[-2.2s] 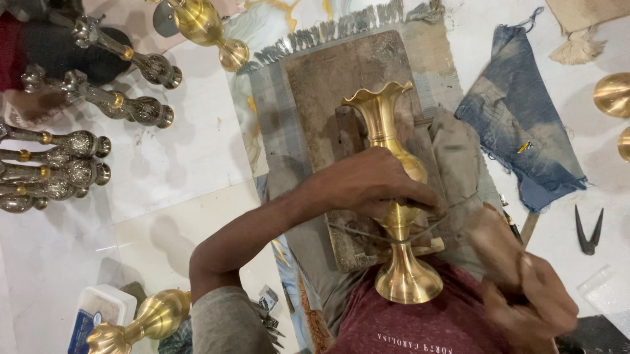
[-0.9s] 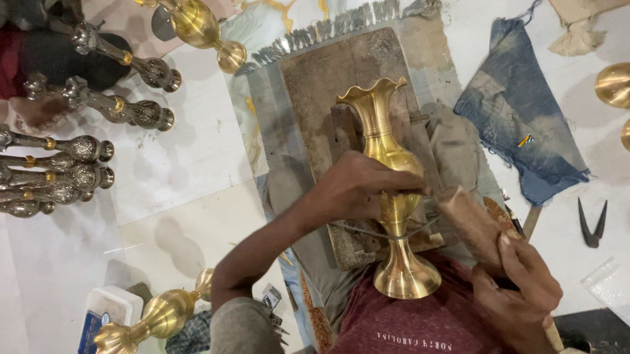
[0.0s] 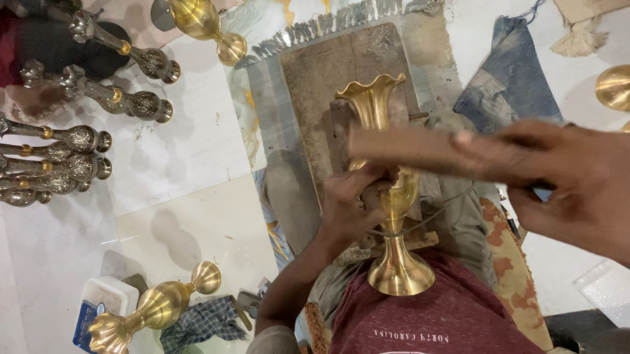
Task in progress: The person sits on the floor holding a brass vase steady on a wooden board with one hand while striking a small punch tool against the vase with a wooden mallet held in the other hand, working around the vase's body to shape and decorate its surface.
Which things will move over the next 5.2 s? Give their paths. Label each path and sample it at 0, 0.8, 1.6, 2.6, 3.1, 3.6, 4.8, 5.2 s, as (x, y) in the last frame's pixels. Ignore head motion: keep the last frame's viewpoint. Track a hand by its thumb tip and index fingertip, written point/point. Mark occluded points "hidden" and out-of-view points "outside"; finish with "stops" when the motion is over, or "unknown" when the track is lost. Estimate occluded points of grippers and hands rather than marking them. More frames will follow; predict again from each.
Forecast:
wooden mallet stick: (438, 153) (498, 261) (483, 244) (471, 223) (452, 157) (457, 182) (483, 278) (486, 294)
small metal punch tool: (388, 177) (421, 205) (428, 206) (403, 184) (381, 182) (385, 191) (414, 225) (405, 225)
left hand: (386, 194)/(392, 171) (402, 219)/(434, 204) (403, 203)/(438, 202) (393, 190)/(407, 172) (381, 198)/(376, 169) (384, 203)/(395, 177) (397, 232)/(404, 220) (389, 223)/(416, 230)
right hand: (508, 187)/(466, 136) (470, 275)/(496, 252) (460, 271)/(484, 252) (455, 264)/(483, 225) (502, 211)/(483, 147) (517, 225)/(483, 169) (448, 263)/(481, 255) (486, 254)/(512, 257)

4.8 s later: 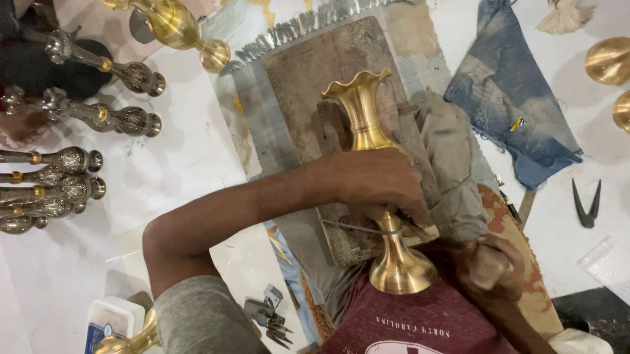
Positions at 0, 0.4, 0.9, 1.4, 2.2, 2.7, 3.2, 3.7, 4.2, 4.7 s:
brass vase with fluted rim: (381, 177) (381, 177) (381, 177) (381, 177) (381, 177) (381, 177) (381, 177) (391, 174) (394, 181) (396, 183)
wooden mallet stick: (488, 265) (492, 283) (479, 222) (398, 165) (401, 158) (402, 155) (439, 170) (484, 262) (459, 261) (505, 151)
small metal punch tool: (413, 220) (404, 220) (365, 186) (366, 195) hidden hidden (339, 184) (355, 140) (375, 141) (403, 154)
left hand: (397, 228)/(404, 216) (389, 219)/(416, 225) (380, 194)/(373, 182) (367, 200)/(357, 178) (373, 189)/(371, 178) (372, 190)/(372, 174) (348, 184)/(353, 179) (367, 154)/(356, 127) (380, 158)/(380, 128) (395, 175)/(402, 137)
right hand: (452, 254)/(484, 243) (488, 241)/(515, 244) (447, 227)/(463, 218) (474, 193)/(422, 147) (499, 158)/(412, 138) (481, 174)/(413, 123) (476, 204)/(453, 150) (445, 286)/(429, 266) (484, 276)/(461, 244) (511, 199)/(514, 146)

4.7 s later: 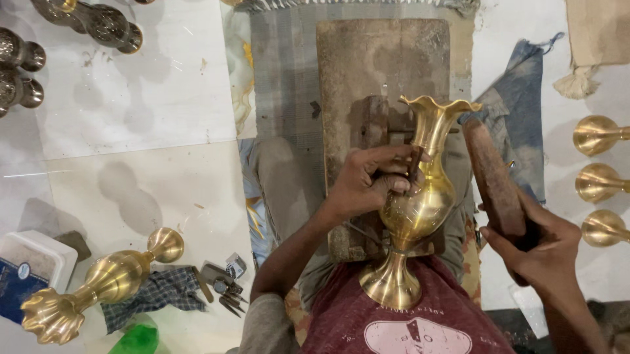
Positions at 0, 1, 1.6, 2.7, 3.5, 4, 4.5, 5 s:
wooden mallet stick: (495, 187) (486, 142) (437, 113) (502, 151) (553, 265) (519, 178) (473, 122) (460, 121)
small metal punch tool: (414, 165) (397, 171) (386, 167) (412, 170) (428, 198) (407, 165) (393, 158) (386, 155)
left hand: (399, 182)/(421, 149) (387, 181)/(406, 161) (382, 179)/(389, 152) (395, 178)/(422, 156) (406, 199)/(443, 198) (393, 173)/(410, 149) (386, 172)/(394, 153) (388, 167)/(391, 145)
right hand: (486, 229)/(505, 185) (540, 153)/(512, 101) (506, 140)/(455, 100) (542, 191)/(527, 134) (513, 267)/(519, 261) (511, 237)/(537, 183) (551, 159)/(501, 101) (532, 153)/(482, 108)

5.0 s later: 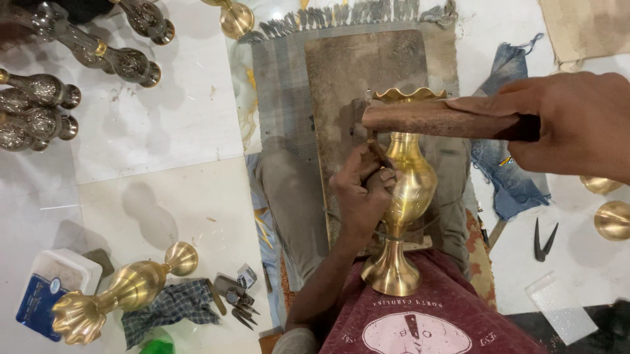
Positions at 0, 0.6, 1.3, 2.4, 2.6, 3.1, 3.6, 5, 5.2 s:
wooden mallet stick: (448, 120) (440, 114) (483, 138) (553, 189) (525, 221) (487, 254) (475, 250) (439, 124) (437, 116)
small metal punch tool: (381, 157) (382, 156) (398, 162) (425, 179) (428, 183) (432, 208) (426, 167) (380, 162) (378, 162)
left hand: (384, 169)/(385, 148) (389, 177)/(389, 151) (391, 188)/(402, 149) (396, 185)/(433, 171) (395, 193)/(438, 178) (397, 216)/(438, 201) (428, 164)/(440, 163) (376, 170)/(382, 159) (376, 167)/(380, 158)
right hand: (520, 143)/(467, 106) (528, 123)/(462, 99) (534, 173)/(496, 120) (530, 240)/(548, 202) (522, 256)/(529, 224) (476, 265)/(489, 258) (456, 269)/(479, 253) (522, 148)/(456, 110) (506, 143)/(449, 96)

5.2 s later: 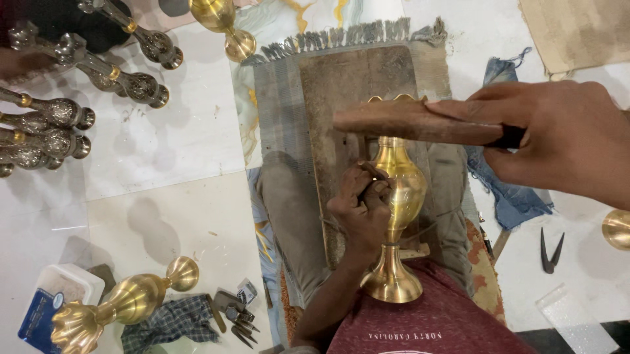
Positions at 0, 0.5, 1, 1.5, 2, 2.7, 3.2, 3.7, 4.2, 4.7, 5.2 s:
wooden mallet stick: (428, 125) (430, 143) (527, 139) (511, 230) (470, 269) (453, 211) (465, 165) (429, 142) (417, 146) (442, 169) (544, 210)
small metal punch tool: (374, 172) (383, 178) (399, 180) (417, 196) (419, 220) (393, 177) (389, 182) (383, 178) (381, 181) (384, 189) (412, 195)
left hand: (372, 177)/(375, 168) (377, 176)/(389, 171) (386, 205)/(400, 167) (409, 211)/(428, 189) (395, 214)/(427, 218) (387, 185)/(398, 163) (382, 181)/(392, 162) (387, 183)/(385, 173) (377, 186)/(382, 175) (378, 188)/(392, 179) (386, 196)/(423, 184)
right hand: (498, 149)/(438, 106) (498, 159)/(438, 121) (525, 205)/(531, 148) (500, 258)/(509, 226) (461, 279)/(492, 274) (443, 248)/(466, 211) (526, 208)/(482, 150) (506, 171)/(446, 127) (495, 175)/(432, 135) (502, 196)/(472, 136) (497, 243)/(511, 218)

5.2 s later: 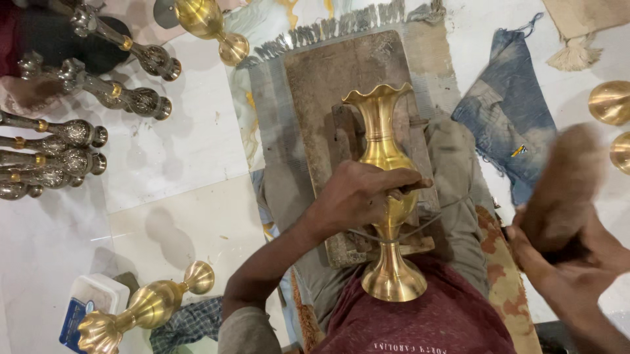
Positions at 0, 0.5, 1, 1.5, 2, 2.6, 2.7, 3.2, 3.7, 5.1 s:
wooden mallet stick: (563, 192) (469, 250) (495, 191) (436, 150) (420, 129) (436, 144) (437, 162) (485, 199) (455, 244) (408, 186)
small metal punch tool: (415, 186) (420, 213) (404, 183) (377, 176) (378, 184) (381, 183) (380, 190) (401, 191) (412, 212) hidden
left hand: (389, 189)/(426, 174) (411, 207)/(438, 212) (400, 204)/(404, 172) (372, 186)/(374, 170) (372, 191)/(378, 175) (374, 207)/(379, 174) (368, 198)/(383, 178) (399, 201)/(408, 180) (385, 211)/(419, 205) (372, 211)/(368, 197)
right hand: (513, 231)/(526, 202) (471, 268)/(489, 259) (487, 233)/(513, 191) (510, 187)/(463, 138) (502, 167)/(444, 127) (503, 180)/(451, 130) (504, 187)/(468, 129) (513, 243)/(501, 190) (451, 276)/(472, 247) (493, 206)/(416, 174)

